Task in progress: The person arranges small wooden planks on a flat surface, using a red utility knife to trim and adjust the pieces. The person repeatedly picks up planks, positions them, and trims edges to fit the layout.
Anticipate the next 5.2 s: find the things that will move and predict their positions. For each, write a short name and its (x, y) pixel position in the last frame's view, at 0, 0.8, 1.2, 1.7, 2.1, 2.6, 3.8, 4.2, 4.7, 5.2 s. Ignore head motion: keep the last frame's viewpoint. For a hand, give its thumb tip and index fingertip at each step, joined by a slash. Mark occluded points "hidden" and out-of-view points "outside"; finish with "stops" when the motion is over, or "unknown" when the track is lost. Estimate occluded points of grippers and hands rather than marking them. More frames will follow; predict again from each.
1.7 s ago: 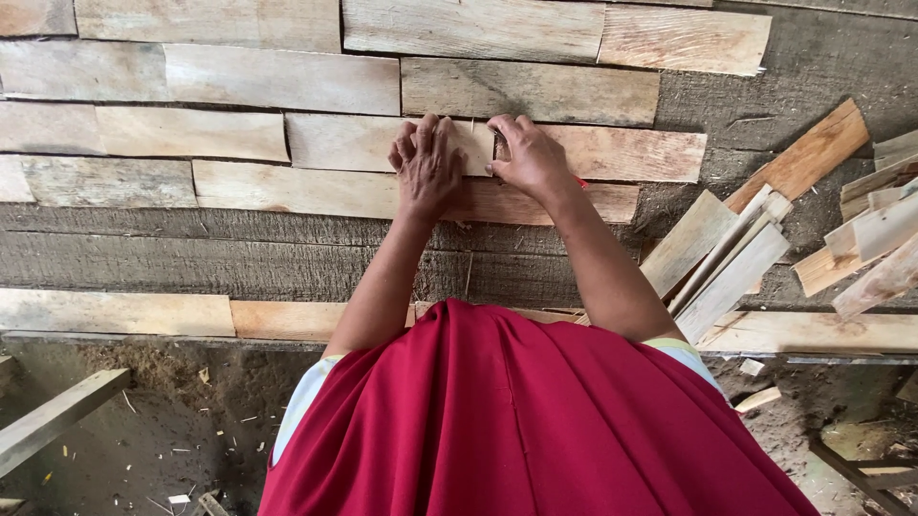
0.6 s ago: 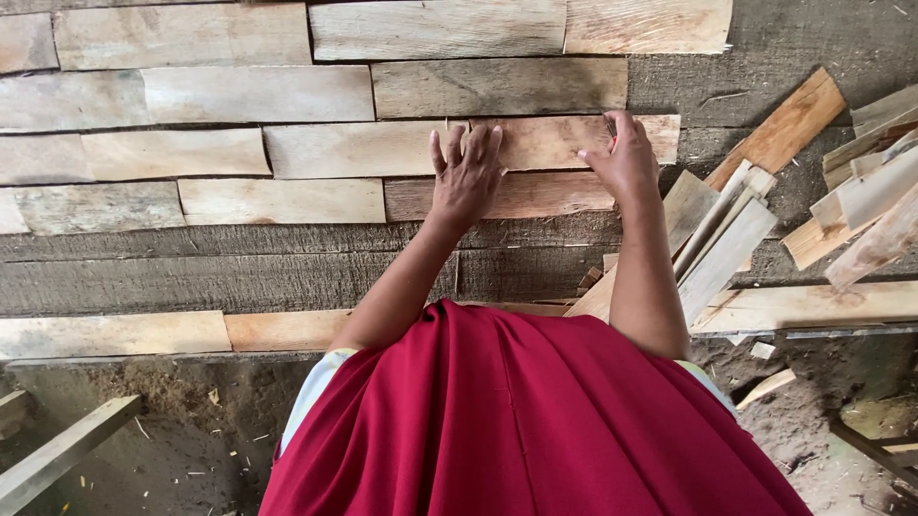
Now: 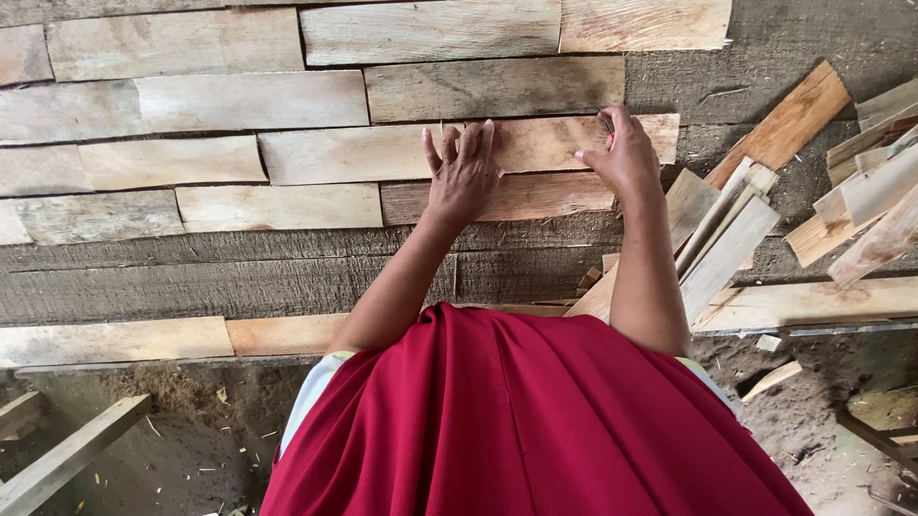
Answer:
red utility knife: (610, 139) hidden hidden (593, 108) (641, 184) (692, 263) (804, 324) (819, 311) (885, 304) (776, 272)
long orange-brown plank: (776, 129) (776, 129) (776, 129) (776, 129) (776, 129) (776, 129) (725, 185) (746, 204) (828, 210) (661, 187)
short pale beige plank: (681, 214) (681, 214) (681, 214) (681, 214) (681, 214) (681, 214) (723, 198) (774, 193) (746, 204) (750, 203)
bunch of whitish-grey planks: (726, 244) (726, 244) (726, 244) (726, 244) (726, 244) (707, 232) (751, 203) (839, 192) stops
left hand: (497, 177)/(488, 126) (459, 110)/(438, 66) (458, 104)/(432, 59) (467, 124)/(435, 80) (543, 254)/(550, 233) (596, 285)/(592, 248) (695, 260)/(698, 229) (730, 252)/(738, 226) (745, 251)/(738, 221) (697, 244)/(687, 233)
right hand: (585, 157)/(601, 118) (564, 107)/(582, 58) (549, 100)/(568, 48) (593, 123)/(592, 98) (577, 239)/(590, 220) (673, 272)/(695, 263) (806, 285)/(827, 287) (828, 264)/(835, 248) (894, 264)/(899, 256) (735, 274)/(764, 234)

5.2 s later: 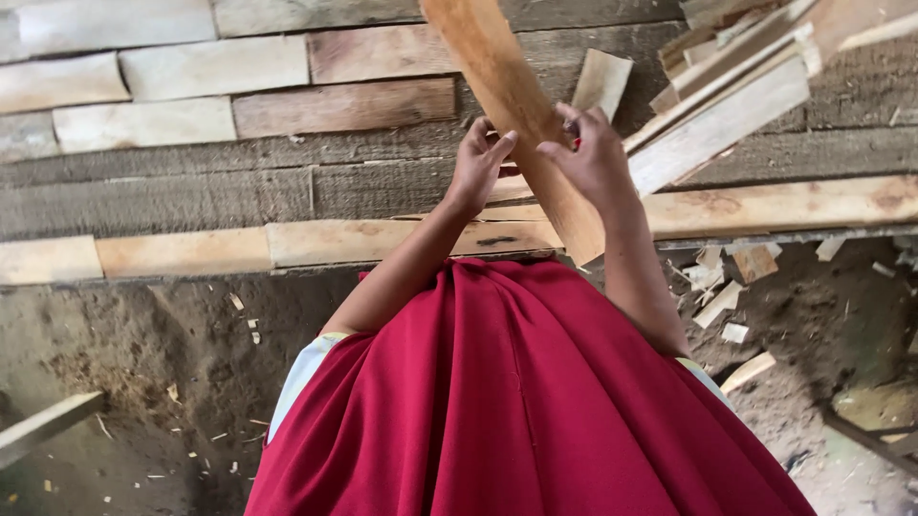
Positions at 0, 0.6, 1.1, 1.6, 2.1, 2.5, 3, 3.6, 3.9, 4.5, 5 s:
red utility knife: (577, 143) (378, 190) (190, 244) (94, 245) outside outside outside outside outside outside outside
long orange-brown plank: (505, 100) (329, 113) (137, 189) (59, 211) outside outside outside outside outside outside outside
left hand: (514, 132)/(509, 125) (352, 185)/(350, 175) (161, 240)/(166, 231) (95, 247)/(102, 238) outside outside outside outside outside outside outside
right hand: (539, 149)/(559, 106) (346, 209)/(370, 150) (167, 273)/(149, 212) (76, 279)/(41, 218) outside outside outside outside outside outside outside

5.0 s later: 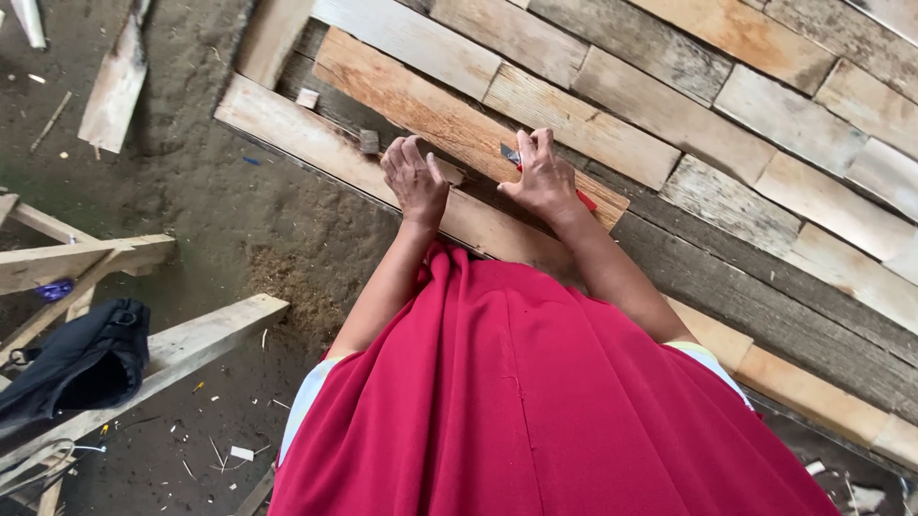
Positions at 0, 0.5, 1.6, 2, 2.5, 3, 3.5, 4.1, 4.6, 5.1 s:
red utility knife: (549, 178) (524, 163) (524, 163) (524, 164) (511, 159) (500, 184) (361, 178) (389, 153) (363, 153) (383, 137)
long orange-brown plank: (465, 129) (446, 120) (436, 110) (434, 111) (435, 112) (438, 116) (444, 125) (430, 118) stops
left hand: (431, 156)/(418, 138) (434, 150)/(406, 121) (434, 152)/(406, 119) (432, 153)/(407, 119) (432, 153)/(407, 120) (414, 136)/(394, 96) (362, 115)/(376, 79) (348, 105)/(365, 78) stops
right hand: (503, 187)/(520, 133) (481, 174)/(498, 119) (486, 169)/(498, 123) (487, 167)/(497, 123) (503, 172)/(507, 136) (481, 152)/(480, 134) (349, 136)/(354, 137) (376, 115)/(395, 126) (345, 118)/(370, 125) (382, 92)/(396, 101)

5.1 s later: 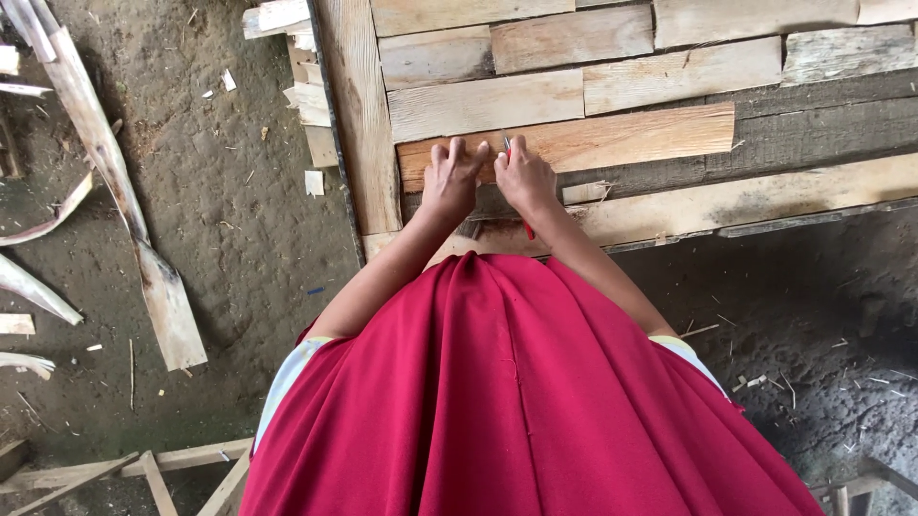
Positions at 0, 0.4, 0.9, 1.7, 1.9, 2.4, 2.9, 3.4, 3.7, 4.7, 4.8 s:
red utility knife: (521, 193) (519, 189) (516, 189) (515, 194) (514, 194) (570, 162) (587, 156) (592, 150) (595, 155) (863, 234) (910, 245)
long orange-brown plank: (565, 145) (564, 141) (563, 140) (562, 141) (562, 142) (561, 145) (564, 148) (564, 150) (572, 152) outside outside
left hand: (474, 185)/(483, 151) (473, 186)/(485, 143) (475, 182)/(482, 144) (466, 186)/(482, 143) (471, 187)/(481, 145) (481, 188)/(481, 143) (489, 192)/(484, 145) (488, 187)/(483, 148) (479, 175)/(484, 141) (832, 179)/(837, 154) (886, 189)/(893, 160)
right hand: (498, 156)/(510, 156) (500, 157)/(510, 156) (497, 156)/(509, 155) (499, 157)/(508, 153) (498, 158)/(508, 154) (546, 171)/(557, 143) (554, 182)/(561, 133) (558, 178)/(564, 135) (561, 169)/(563, 130) (857, 205)/(876, 190) (903, 222)/outside

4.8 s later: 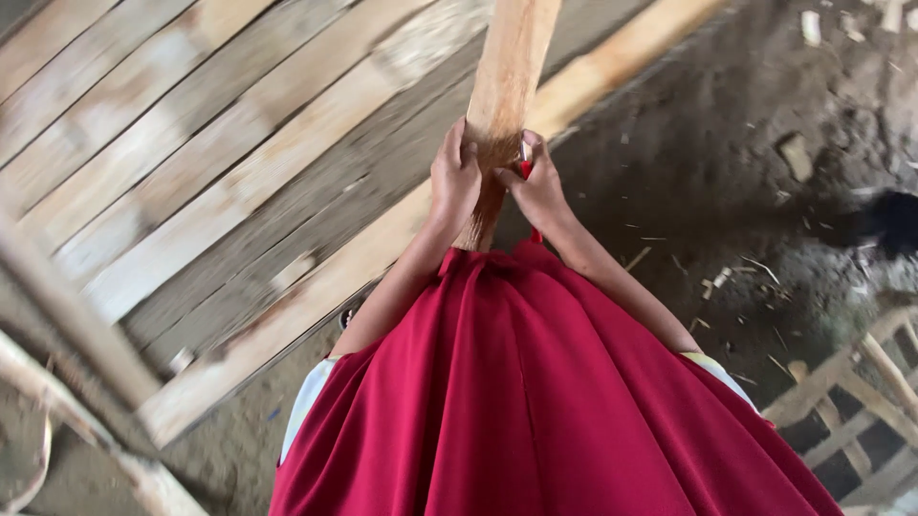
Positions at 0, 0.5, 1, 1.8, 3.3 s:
red utility knife: (528, 179) (717, 148) (864, 15) outside outside
long orange-brown plank: (508, 86) (726, 41) outside outside outside
left hand: (471, 148)/(465, 121) (682, 104)/(668, 75) outside outside outside
right hand: (499, 168)/(521, 133) (695, 126)/(715, 107) outside outside outside

